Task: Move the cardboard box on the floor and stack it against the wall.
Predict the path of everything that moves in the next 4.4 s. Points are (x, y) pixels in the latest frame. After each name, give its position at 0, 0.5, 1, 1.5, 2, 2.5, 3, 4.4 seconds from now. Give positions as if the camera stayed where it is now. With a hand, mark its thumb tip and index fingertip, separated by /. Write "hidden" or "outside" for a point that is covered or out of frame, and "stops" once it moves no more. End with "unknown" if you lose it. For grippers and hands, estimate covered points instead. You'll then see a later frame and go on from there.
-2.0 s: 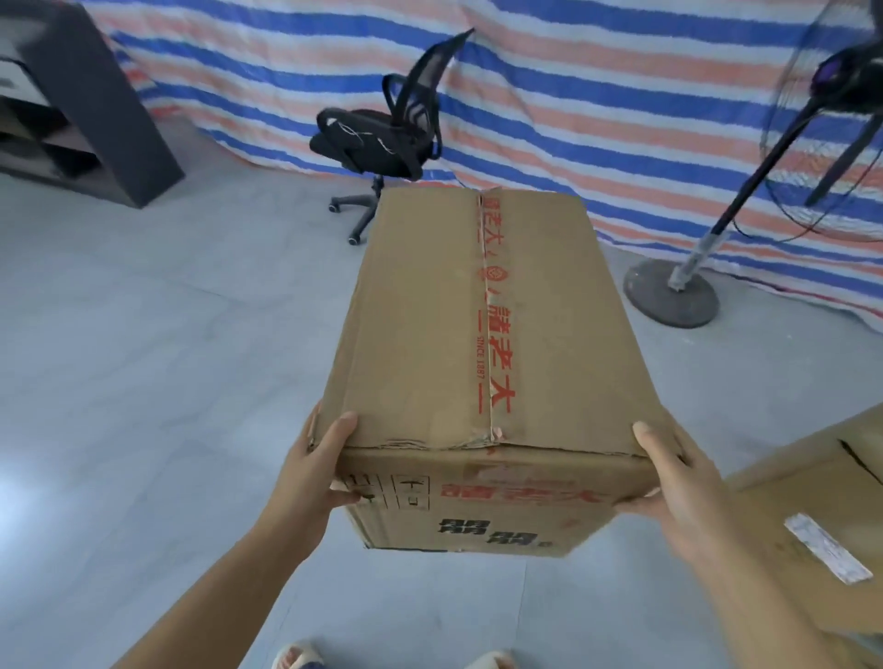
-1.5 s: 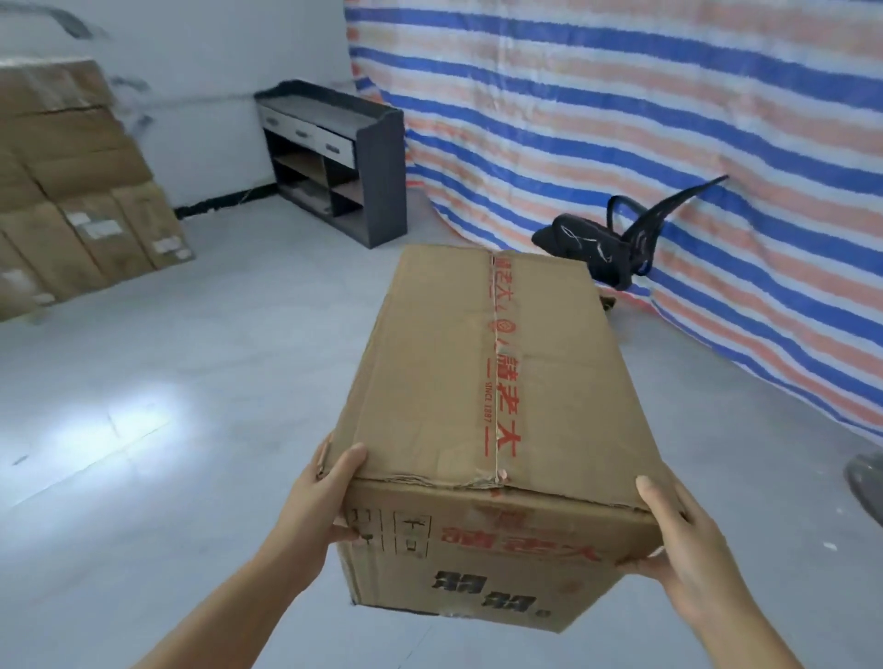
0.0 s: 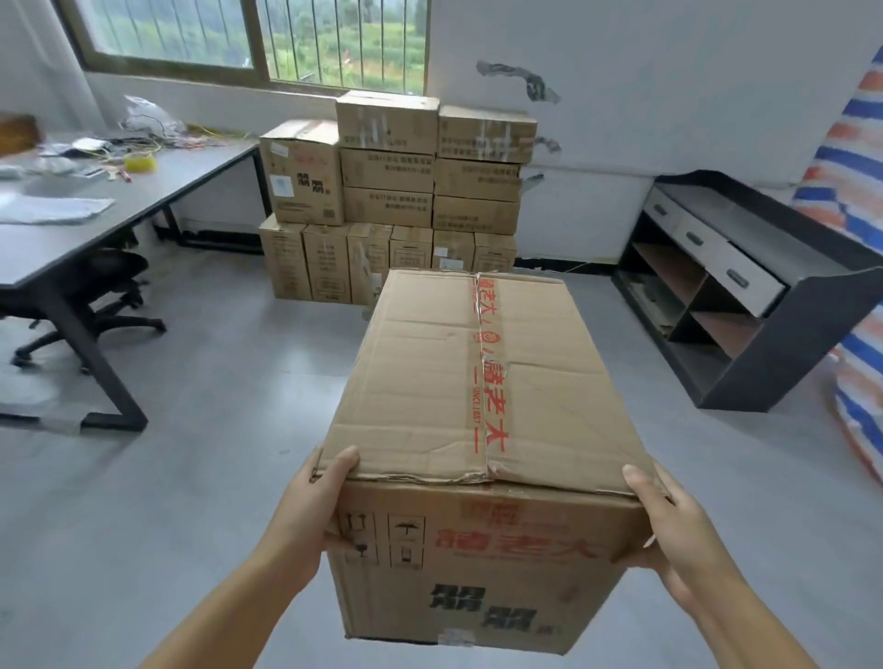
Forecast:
cardboard box with red-printed tape: (483, 455) (361, 272) (301, 164) (239, 83) (248, 52) (272, 72) (283, 74) (272, 76)
left hand: (350, 444)/(356, 435) (268, 275)/(269, 277) (231, 170)/(232, 181) (172, 74)/(173, 82) (194, 35)/(197, 42) (224, 15)/(227, 30) (249, 70)/(246, 69) (235, 130)/(238, 130)
right hand: (625, 462)/(615, 443) (450, 262)/(453, 257) (365, 149)/(370, 145) (294, 75)/(303, 72) (291, 37)/(299, 37) (302, 44)/(315, 40) (309, 64)/(324, 54) (268, 138)/(286, 138)

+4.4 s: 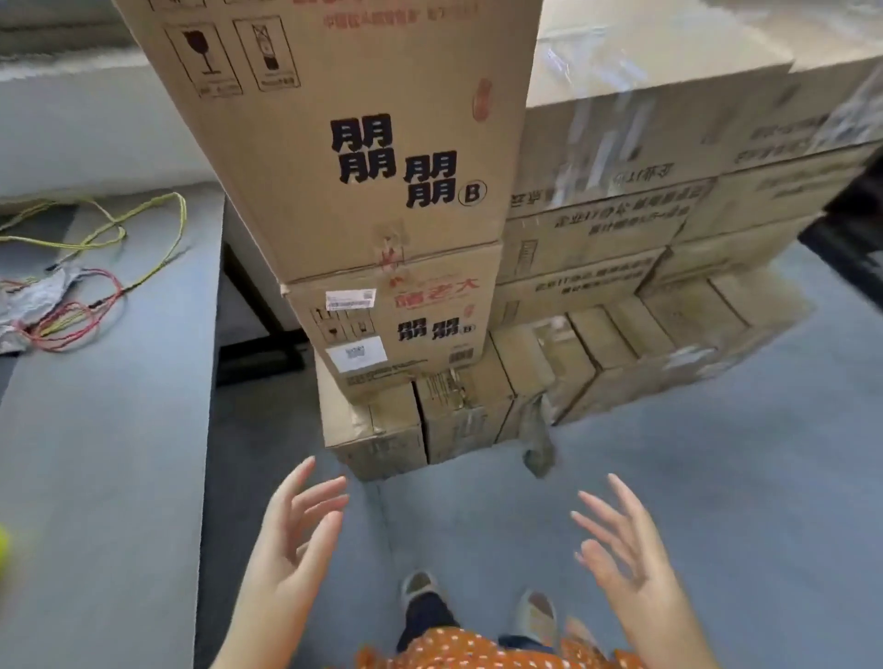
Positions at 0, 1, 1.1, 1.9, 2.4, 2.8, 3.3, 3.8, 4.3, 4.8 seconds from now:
left hand: (345, 517)/(325, 457) outside unknown

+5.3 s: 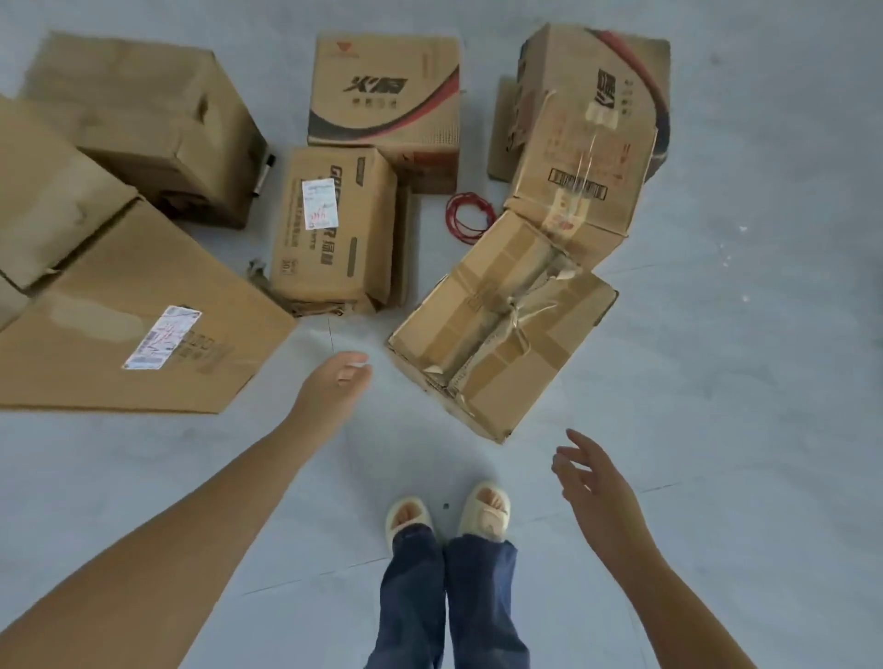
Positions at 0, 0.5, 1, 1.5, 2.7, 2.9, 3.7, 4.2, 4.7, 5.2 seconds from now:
worn cardboard box with torn brown tape: (499, 326) (511, 323) (491, 354) (451, 337) outside hidden hidden hidden hidden hidden
left hand: (368, 369)/(371, 360) (405, 335)/(395, 332) (406, 338)/(409, 332) (266, 351)/(272, 330) unknown
right hand: (555, 454)/(560, 428) (501, 407)/(508, 414) (545, 403)/(543, 400) (599, 398)/(582, 400) unknown

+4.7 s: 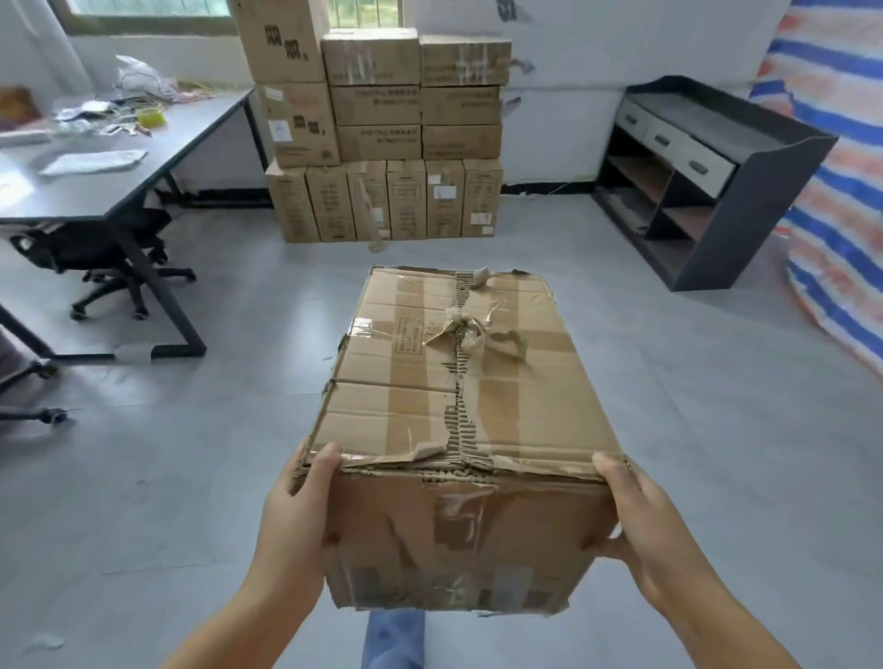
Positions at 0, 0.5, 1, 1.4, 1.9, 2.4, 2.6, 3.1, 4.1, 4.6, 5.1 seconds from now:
worn cardboard box with torn brown tape: (459, 439) (481, 337) (444, 259) (415, 207) (377, 133) (372, 41) (370, 17) (363, 33) (363, 32) (356, 30) (356, 30)
left hand: (331, 445)/(345, 432) (393, 258)/(402, 258) (381, 179)/(388, 176) (361, 125)/(364, 126) (319, 53)/(320, 52) outside outside outside (318, 3)/outside (333, 28)/(334, 17) (370, 77)/(374, 71)
right hand: (593, 455)/(568, 458) (554, 272)/(540, 278) (496, 179)/(487, 185) (452, 118)/(445, 124) (398, 58)/(391, 61) outside outside outside outside (372, 22)/(378, 20) (405, 65)/(418, 72)

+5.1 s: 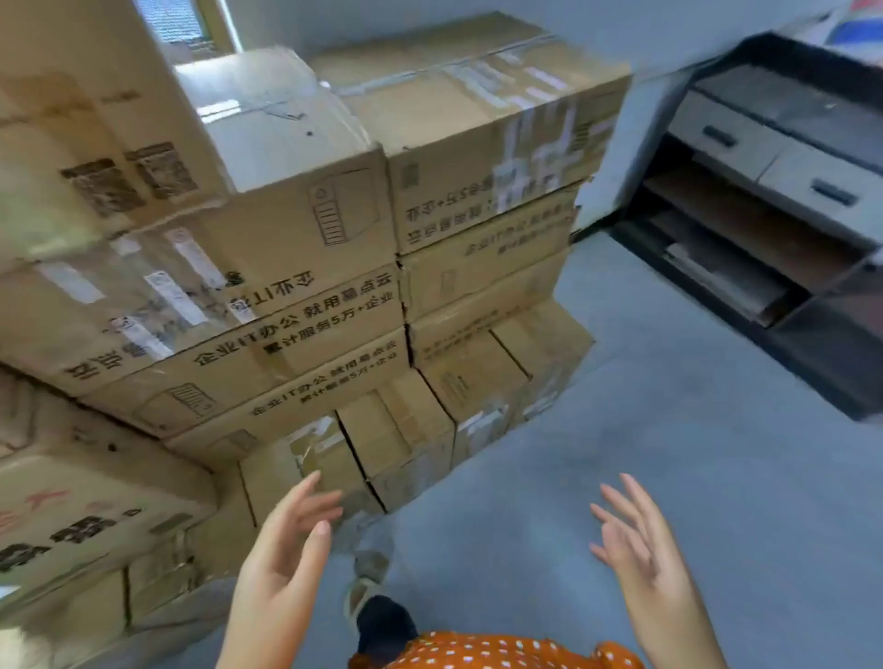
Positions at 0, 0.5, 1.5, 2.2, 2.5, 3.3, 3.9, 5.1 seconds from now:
left hand: (334, 518)/(337, 473) outside outside unknown
right hand: (621, 554)/(624, 476) outside outside unknown

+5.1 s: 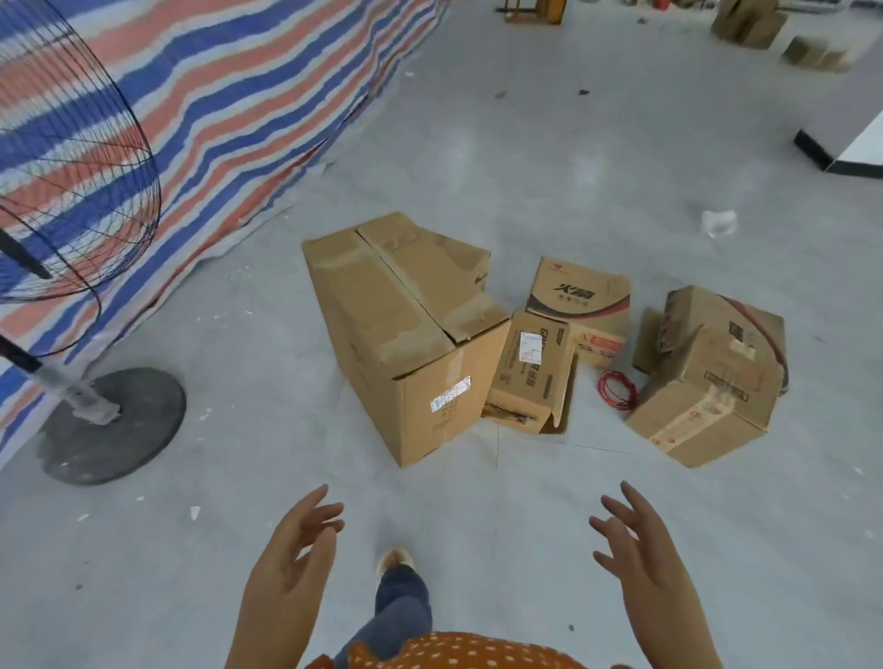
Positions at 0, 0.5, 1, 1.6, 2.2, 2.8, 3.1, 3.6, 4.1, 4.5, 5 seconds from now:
tall cardboard box with white label: (404, 335) (404, 335) (404, 335) (399, 328) (369, 326) (281, 449) outside outside outside hidden hidden
left hand: (327, 532)/(333, 498) (373, 330)/(378, 298) (382, 317)/(375, 302) (395, 361)/(386, 366) (371, 326)/(357, 333) (446, 477)/(418, 491) outside unknown
right hand: (605, 518)/(617, 486) (564, 312)/(569, 304) (513, 256)/(508, 254) (474, 305)/(477, 317) (469, 262)/(461, 263) (420, 278)/(403, 285) (397, 426)/(370, 446) outside unknown

